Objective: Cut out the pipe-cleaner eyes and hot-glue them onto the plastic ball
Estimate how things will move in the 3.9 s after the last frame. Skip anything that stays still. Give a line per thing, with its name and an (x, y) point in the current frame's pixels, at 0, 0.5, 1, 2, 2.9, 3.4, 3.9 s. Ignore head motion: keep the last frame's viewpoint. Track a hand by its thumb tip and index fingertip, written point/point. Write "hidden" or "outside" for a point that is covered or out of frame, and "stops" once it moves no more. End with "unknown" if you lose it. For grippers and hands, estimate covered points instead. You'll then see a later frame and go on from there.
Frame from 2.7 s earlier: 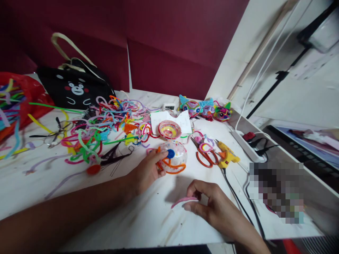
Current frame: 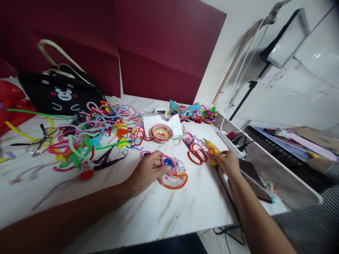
pink and blue pipe-cleaner eye: (169, 164) (167, 159) (164, 160) (162, 165) stops
yellow hot glue gun: (213, 150) (221, 143) (226, 156) (197, 178) (194, 178) stops
left hand: (176, 168)/(167, 166) (172, 158)/(170, 155) (166, 155)/(173, 151) (171, 167)/(171, 165) (174, 169)/(172, 165) stops
right hand: (214, 154)/(221, 154) (225, 149)/(226, 150) (224, 174)/(221, 161) (190, 187)/(189, 180) stops

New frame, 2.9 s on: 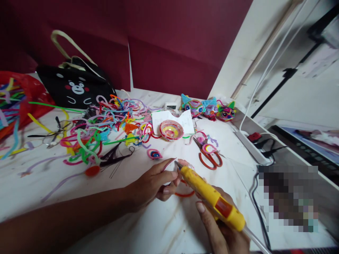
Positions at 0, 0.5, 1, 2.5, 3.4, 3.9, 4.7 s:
left hand: (183, 177)/(181, 171) (181, 176)/(180, 170) (182, 176)/(181, 172) (182, 179)/(184, 171) (181, 177)/(179, 176) (175, 162)/(176, 178) (175, 162)/(176, 178)

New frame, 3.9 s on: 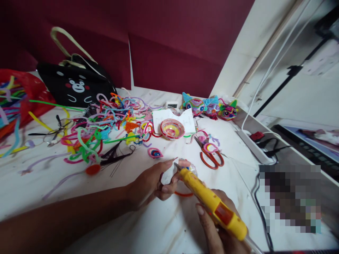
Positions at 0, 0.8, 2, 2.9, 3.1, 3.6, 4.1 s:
yellow hot glue gun: (211, 202) (211, 202) (213, 201) (213, 203) (213, 203) (213, 206) (233, 169)
left hand: (176, 161)/(177, 177) (176, 161)/(178, 178) (177, 163)/(178, 177) (176, 160)/(179, 177) (176, 161)/(178, 178) (174, 160)/(179, 175) (172, 158)/(186, 162)
right hand: (201, 205)/(202, 195) (201, 207)/(202, 197) (203, 204)/(203, 196) (202, 202)/(205, 196) (203, 204)/(207, 197) (202, 206)/(204, 199) (229, 178)/(229, 184)

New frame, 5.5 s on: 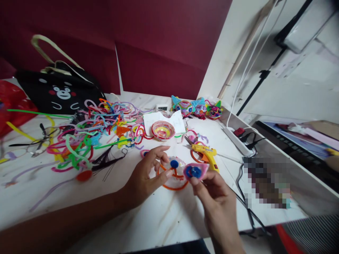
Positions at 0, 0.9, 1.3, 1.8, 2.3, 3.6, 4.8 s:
pink and blue pipe-cleaner eye: (195, 171) (198, 171) (191, 169) (190, 172) (188, 169) (187, 167) (186, 166)
left hand: (170, 170)/(170, 149) (171, 189)/(173, 155) (171, 188)/(176, 154) (170, 188)/(177, 160) (169, 187)/(176, 161) (172, 191)/(177, 162) (172, 191)/(177, 161)
right hand: (191, 179)/(194, 182) (203, 171)/(200, 172) (196, 167)/(191, 164) (194, 168)/(189, 166) (193, 167)/(186, 165) (192, 163)/(184, 164) (191, 161)/(183, 163)

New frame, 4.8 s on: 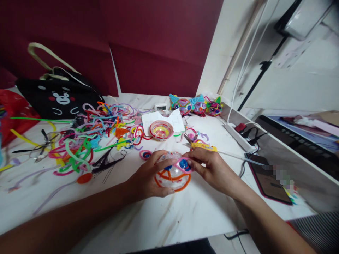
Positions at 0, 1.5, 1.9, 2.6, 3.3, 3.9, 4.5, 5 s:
pink and blue pipe-cleaner eye: (184, 165) (184, 162) (182, 160) (183, 171) (185, 171) (188, 170) stops
left hand: (171, 191)/(174, 161) (170, 190)/(173, 163) (170, 188)/(172, 162) (169, 196)/(172, 174) (169, 198)/(173, 175) (168, 193)/(175, 174) (168, 196)/(175, 174) (170, 197)/(173, 165)
right hand: (188, 161)/(181, 163) (188, 159)/(183, 158) (184, 157)/(184, 152) (189, 164)/(188, 154) (193, 161)/(189, 155) (182, 170)/(187, 153) (178, 172)/(186, 155) (178, 174)/(186, 156)

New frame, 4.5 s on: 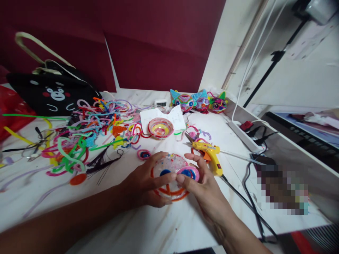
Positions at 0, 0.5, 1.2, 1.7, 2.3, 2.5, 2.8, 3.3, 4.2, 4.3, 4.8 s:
clear plastic ball with orange trim and blue nose: (172, 177) (172, 177) (169, 177) (165, 175) (160, 170) (161, 170) stops
pink and blue pipe-cleaner eye: (188, 174) (188, 175) (186, 176) (181, 175) (175, 168) (175, 169) stops
left hand: (166, 200)/(173, 178) (168, 201)/(171, 169) (166, 182)/(164, 152) (165, 176)/(160, 149) (160, 165)/(155, 144) (163, 167)/(157, 146) (165, 167)/(160, 147) (164, 176)/(161, 148) (164, 175)/(160, 148) (163, 174)/(161, 147) (162, 177)/(162, 149)
right hand: (176, 177)/(186, 157) (176, 180)/(186, 157) (173, 184)/(185, 157) (167, 185)/(180, 156) (161, 178)/(173, 147) (160, 181)/(174, 149) (160, 184)/(175, 149) (161, 183)/(177, 149) stops

